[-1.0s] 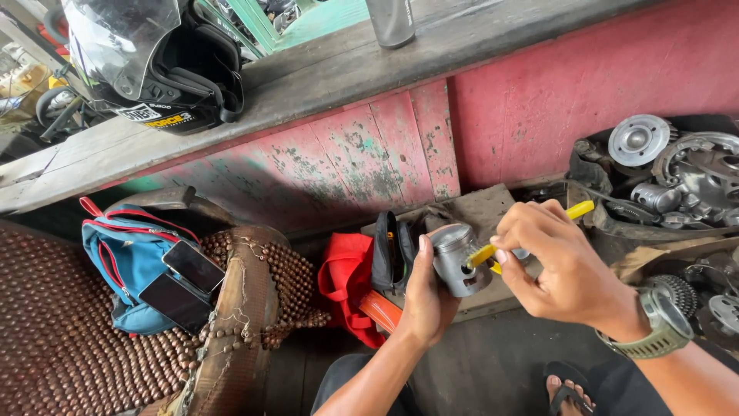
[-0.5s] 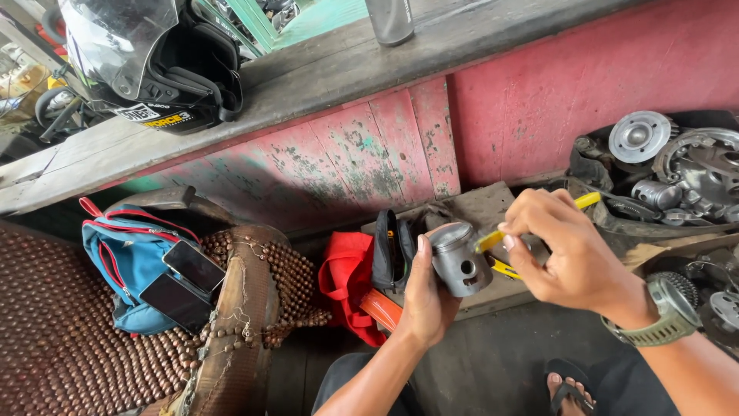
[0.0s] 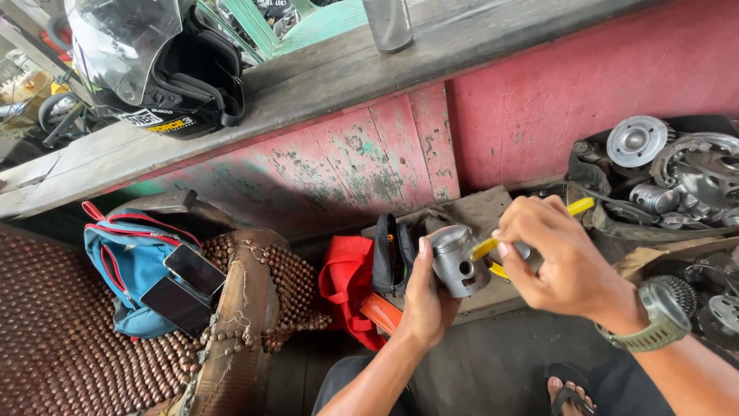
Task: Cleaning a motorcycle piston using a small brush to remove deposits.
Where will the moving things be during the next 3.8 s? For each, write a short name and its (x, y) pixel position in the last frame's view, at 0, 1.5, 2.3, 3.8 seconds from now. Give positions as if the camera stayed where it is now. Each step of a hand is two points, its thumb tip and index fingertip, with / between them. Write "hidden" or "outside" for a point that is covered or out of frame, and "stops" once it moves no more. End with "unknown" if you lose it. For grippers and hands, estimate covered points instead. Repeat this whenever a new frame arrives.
left hand: (422, 240)/(460, 231) (437, 247)/(466, 231) stops
right hand: (505, 247)/(507, 246) (507, 250)/(513, 255) (498, 259)/(503, 267) (512, 242)/(515, 248)

